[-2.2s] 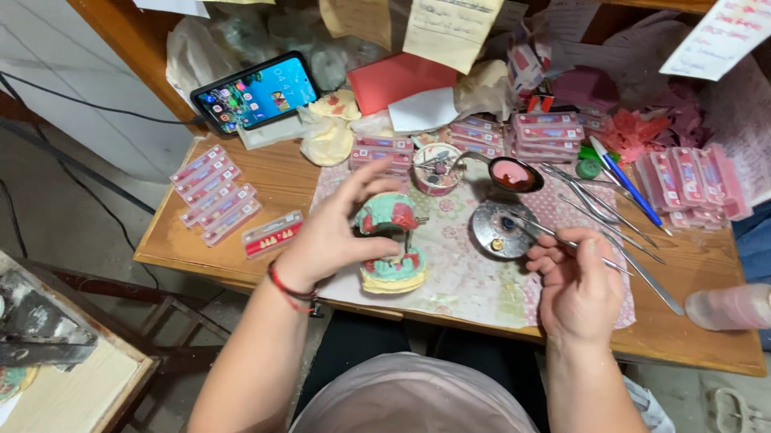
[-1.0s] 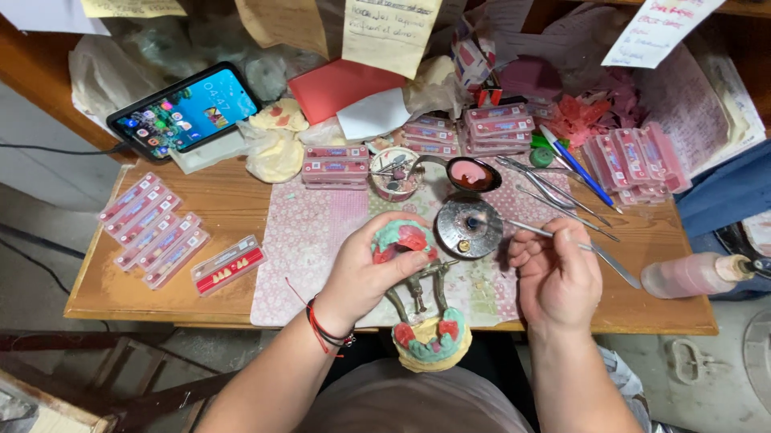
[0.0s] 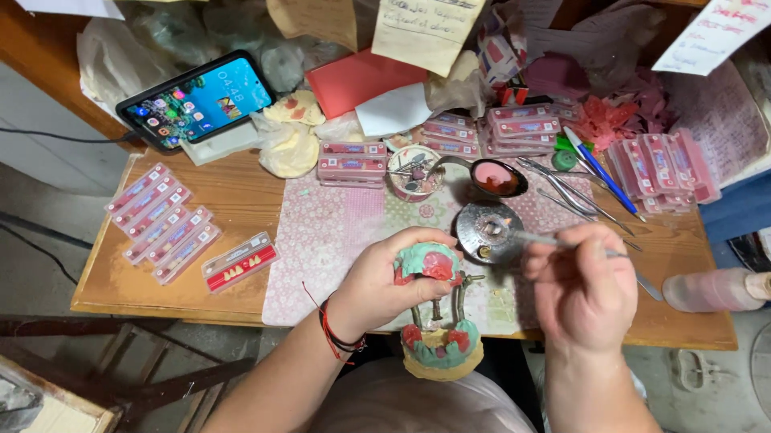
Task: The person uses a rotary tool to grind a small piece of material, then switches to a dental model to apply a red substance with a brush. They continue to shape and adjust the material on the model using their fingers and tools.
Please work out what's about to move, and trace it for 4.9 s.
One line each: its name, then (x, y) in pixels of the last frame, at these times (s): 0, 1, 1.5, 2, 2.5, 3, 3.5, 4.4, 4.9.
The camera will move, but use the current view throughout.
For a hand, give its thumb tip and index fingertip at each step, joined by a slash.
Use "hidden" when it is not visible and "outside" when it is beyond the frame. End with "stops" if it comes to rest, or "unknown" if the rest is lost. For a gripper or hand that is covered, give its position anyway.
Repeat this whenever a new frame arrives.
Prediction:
metal wax carving tool: (564, 244) (512, 281) (512, 289) (564, 211) (571, 224) (510, 274) (517, 284) (513, 292) (513, 318)
right hand: (591, 239)/(566, 241) (527, 291)/(506, 281) (527, 302)/(507, 288) (586, 209)/(566, 206) (586, 220)/(565, 217) (526, 280)/(507, 272) (533, 295)/(512, 284) (531, 307)/(511, 289) (519, 329)/(500, 308)

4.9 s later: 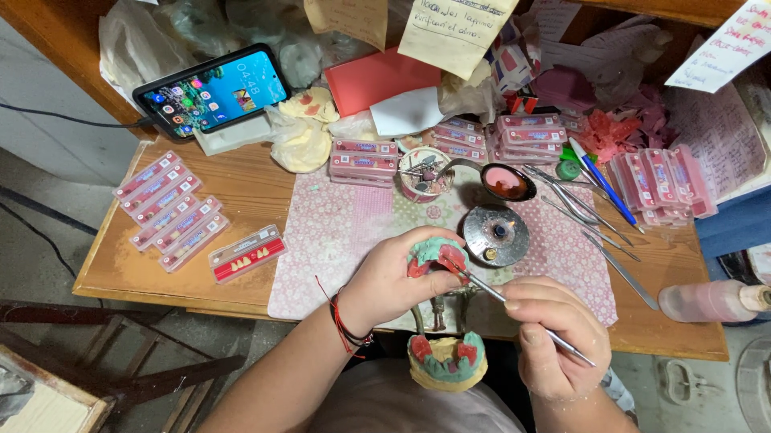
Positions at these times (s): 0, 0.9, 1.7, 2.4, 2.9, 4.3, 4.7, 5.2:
metal wax carving tool: (525, 316) (578, 219) (553, 254) (492, 287) (488, 290) (596, 228) (599, 238) (613, 237)
left hand: (459, 284)/(461, 246) (460, 282)/(458, 250) (452, 262)/(447, 240) (450, 260)/(444, 239) (448, 261)/(445, 244) (450, 259)/(442, 233) stops
right hand: (531, 327)/(512, 307) (603, 219)/(579, 213) (573, 253)/(546, 245) (498, 298)/(484, 278) (495, 305)/(482, 285) (608, 226)/(592, 221) (603, 236)/(591, 229) (619, 263)/(608, 234)

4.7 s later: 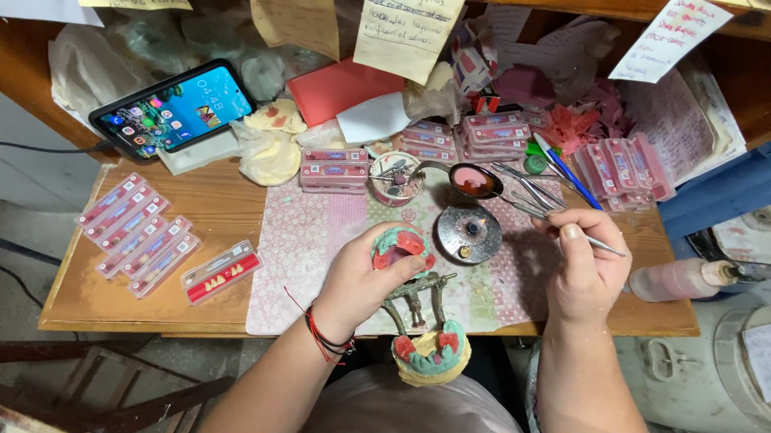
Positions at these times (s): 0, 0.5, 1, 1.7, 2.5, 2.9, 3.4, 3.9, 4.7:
metal wax carving tool: (563, 227) (575, 226) (529, 251) (536, 252) stops
right hand: (567, 225)/(555, 219) (583, 251)/(572, 224) (537, 256)/(535, 250) (479, 293)/(479, 288) (500, 278)/(501, 280) (485, 290)/(490, 284) (485, 290)/(491, 289) (517, 288)/(521, 287) (490, 282)/(492, 286)

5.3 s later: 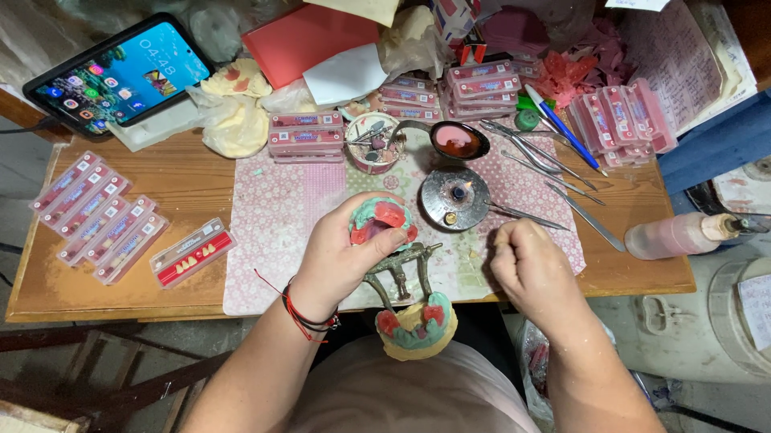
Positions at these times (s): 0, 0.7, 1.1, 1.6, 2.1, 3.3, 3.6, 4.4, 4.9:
dental models on metal articulator: (399, 272) (399, 271) (399, 271) (404, 271) (406, 272) (401, 274) (401, 273) (386, 262) (398, 282)
small artificial tooth: hidden hidden hidden hidden hidden hidden (479, 257) (504, 236) hidden
left hand: (407, 235)/(398, 202) (409, 235)/(400, 200) (409, 234)/(400, 200) (405, 231)/(400, 211) (407, 235)/(398, 199) (413, 235)/(402, 199) (411, 235)/(403, 200) (399, 230)/(387, 186) (408, 269)/(413, 224)
right hand: (499, 244)/(501, 247) (485, 260)/(482, 251) (493, 268)/(491, 267) (623, 307)/(644, 330) (574, 387)/(578, 381) (475, 263)/(478, 254) (483, 265)/(486, 261) (506, 248)/(512, 231) (443, 293)/(435, 278)

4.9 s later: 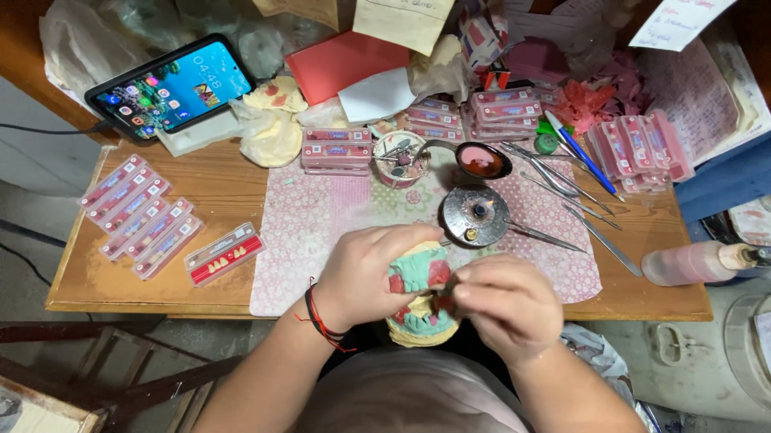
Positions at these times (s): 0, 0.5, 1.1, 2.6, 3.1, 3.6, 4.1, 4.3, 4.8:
dental models on metal articulator: (420, 292) (416, 300) (412, 303) (418, 301) (421, 304) (421, 301) (420, 302) (422, 306) (421, 311)
left hand: (430, 280)/(438, 237) (437, 288)/(442, 251) (435, 292)/(443, 253) (432, 285)/(445, 247) (435, 293)/(451, 253) (431, 287)/(447, 251) (437, 293)/(445, 246) (443, 298)/(451, 251) (449, 315)/(449, 258)
right hand: (465, 304)/(458, 290) (432, 310)/(437, 308) (437, 314)/(439, 314) (442, 304)/(444, 299) (447, 308)/(441, 305) (447, 306)/(439, 296) (434, 296)/(449, 305) (431, 301)/(444, 310) (434, 313)/(441, 314)

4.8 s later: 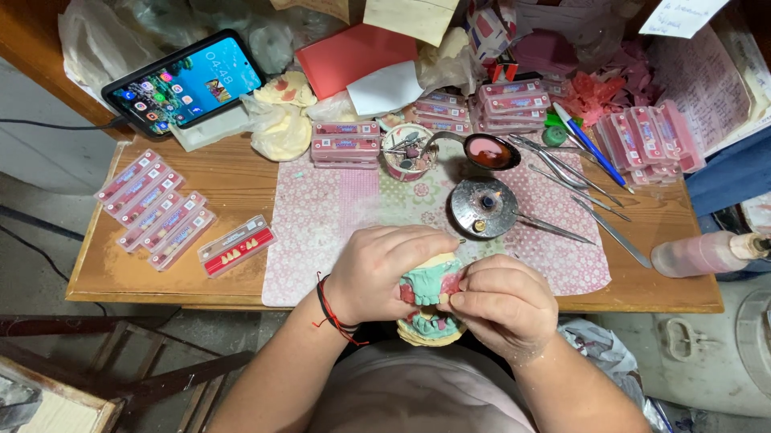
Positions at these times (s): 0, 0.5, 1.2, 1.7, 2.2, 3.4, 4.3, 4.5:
dental models on metal articulator: (430, 296) (430, 285) (428, 267) (456, 289) stops
small artificial tooth: (445, 297) (443, 275) (475, 234) hidden hidden (547, 239) (555, 225) (555, 225)
left hand: (457, 302)/(457, 247) (434, 275)/(449, 228) (442, 252)/(435, 202) (491, 263)/(490, 221) (514, 261)/(492, 264) (513, 154)/(481, 157) (500, 146)/(487, 140) (512, 136)/(480, 138)
right hand: (442, 300)/(449, 301) (444, 280)/(447, 269) (482, 239)/(476, 233) (496, 245)/(489, 243) (502, 259)/(496, 256) (545, 238)/(529, 243) (570, 225)/(556, 225) (569, 224)/(555, 223)

